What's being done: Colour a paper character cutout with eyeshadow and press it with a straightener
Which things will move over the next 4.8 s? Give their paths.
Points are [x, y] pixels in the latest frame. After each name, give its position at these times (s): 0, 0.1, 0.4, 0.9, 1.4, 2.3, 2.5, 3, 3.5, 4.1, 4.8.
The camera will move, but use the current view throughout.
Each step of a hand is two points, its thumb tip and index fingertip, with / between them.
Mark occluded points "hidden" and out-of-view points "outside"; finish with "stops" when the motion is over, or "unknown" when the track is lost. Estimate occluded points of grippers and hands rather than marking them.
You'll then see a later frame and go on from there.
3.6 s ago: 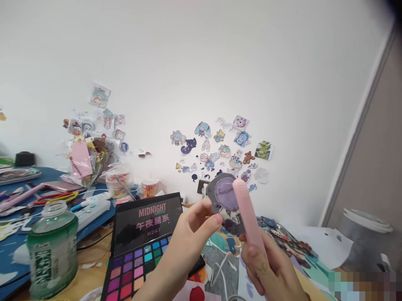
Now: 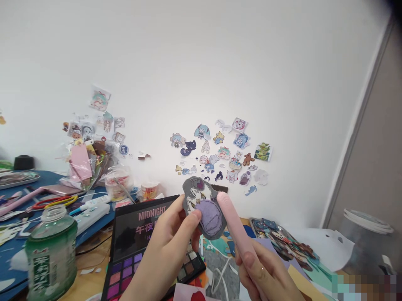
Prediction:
purple and grey paper character cutout: [204, 207] [204, 208] [204, 208] [191, 214] [203, 202] [226, 227] [231, 224] [222, 214] [220, 214] [203, 233] [199, 239]
pink hair straightener: hidden [238, 236] [237, 237] hidden hidden [257, 228] [258, 232] [243, 234] [236, 226] [223, 231] [216, 230]
left hand: [202, 207]/[201, 220] [202, 207]/[201, 219] [202, 207]/[201, 220] [217, 218]/[207, 217] [204, 200]/[205, 199] [231, 225]/[229, 232] [234, 229]/[232, 233] [224, 218]/[221, 221] [221, 217]/[218, 219] [210, 205]/[210, 204] [208, 207]/[208, 212]

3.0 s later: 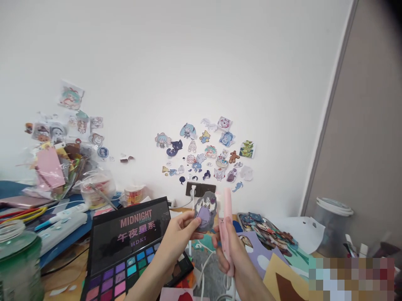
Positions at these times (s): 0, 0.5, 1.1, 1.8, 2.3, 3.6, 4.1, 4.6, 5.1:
purple and grey paper character cutout: [205, 212] [203, 213] [187, 234] [181, 240] [191, 228] [192, 209] [192, 219] [191, 221] [184, 222]
pink hair straightener: [227, 230] [220, 223] [206, 230] [199, 230] [210, 226] [225, 226] [218, 229] [209, 231] [206, 230]
left hand: [207, 216]/[205, 220] [204, 216]/[202, 218] [193, 205]/[194, 204] [190, 207]/[192, 212] [192, 205]/[196, 207] [192, 211]/[196, 211] [189, 212]/[195, 213] [191, 211]/[189, 209] [182, 212]/[178, 205]
right hand: [226, 215]/[214, 231] [223, 218]/[215, 236] [211, 229]/[207, 248] [204, 235]/[202, 253] [214, 227]/[208, 245] [221, 221]/[215, 230] [208, 234]/[210, 236] [205, 235]/[204, 243] [207, 233]/[206, 245]

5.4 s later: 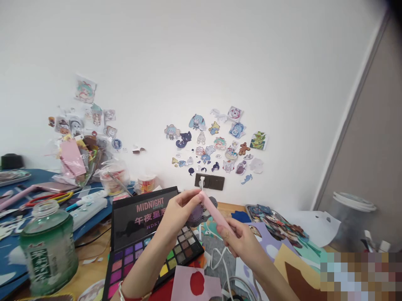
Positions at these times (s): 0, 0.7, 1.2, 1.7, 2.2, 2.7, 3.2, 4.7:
purple and grey paper character cutout: [200, 211] [196, 207] [193, 200] [174, 185] [161, 189] [168, 191] [179, 197] [201, 222]
pink hair straightener: [217, 216] [215, 212] [216, 213] [227, 222] [226, 233] stops
left hand: [203, 194]/[201, 190] [199, 198]/[199, 192] [192, 204]/[189, 199] [173, 184]/[174, 181] [161, 179]/[168, 181] [162, 175]/[180, 178] [177, 180]/[193, 183] [198, 196]/[210, 196]
right hand: [217, 223]/[217, 230] [217, 222]/[215, 228] [217, 222]/[217, 230] [227, 228]/[232, 234] [204, 247]/[197, 230] [197, 252]/[194, 232] [209, 234]/[208, 205] [210, 247]/[233, 208]

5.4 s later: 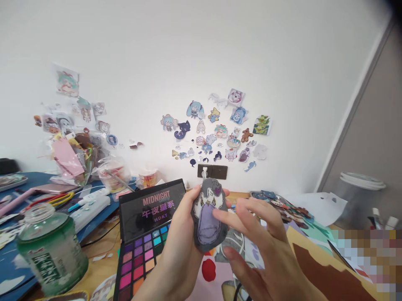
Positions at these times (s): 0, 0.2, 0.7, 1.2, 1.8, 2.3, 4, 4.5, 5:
purple and grey paper character cutout: [210, 216] [195, 199] [173, 189] [180, 194] [207, 212] [204, 212] hidden hidden [205, 210]
long grey-handled makeup brush: hidden hidden hidden hidden hidden hidden outside [348, 226] [250, 206]
left hand: [202, 188]/[218, 187] [187, 179]/[205, 179] [167, 174]/[182, 172] [177, 177]/[191, 177] [203, 187]/[219, 187] [200, 188]/[218, 187] unknown
right hand: [238, 243]/[240, 213] [253, 237]/[239, 233] [212, 237]/[208, 244] [216, 227]/[209, 230] [225, 236]/[214, 238] [225, 243]/[211, 241] outside unknown

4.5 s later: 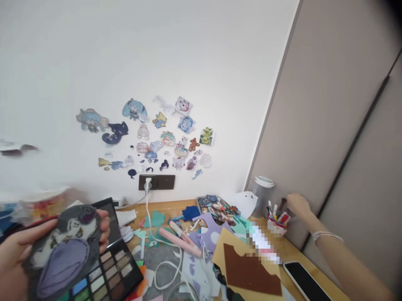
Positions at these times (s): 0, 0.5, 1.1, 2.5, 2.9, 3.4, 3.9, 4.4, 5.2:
purple and grey paper character cutout: hidden [105, 264] [79, 271] [115, 244] [112, 244] [114, 245] [125, 267] [126, 273] [129, 281]
long grey-handled makeup brush: [252, 223] [180, 228] hidden [139, 256] [151, 227] [163, 229] outside outside outside

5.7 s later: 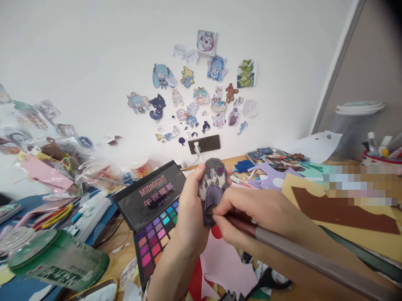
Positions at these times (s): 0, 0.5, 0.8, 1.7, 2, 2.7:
purple and grey paper character cutout: [214, 191] [205, 189] [162, 181] [144, 182] [145, 181] [169, 181]
long grey-handled makeup brush: [298, 255] [295, 245] [267, 180] [207, 187] [208, 181] [253, 197]
left hand: [205, 165]/[213, 167] [192, 161]/[217, 168] [158, 154]/[180, 158] [142, 156]/[156, 163] [144, 157]/[157, 163] [160, 154]/[184, 157]
right hand: [229, 208]/[224, 220] [226, 207]/[220, 216] [222, 188]/[218, 188] [203, 204]/[206, 205] [202, 198]/[205, 199] [201, 189]/[190, 198]

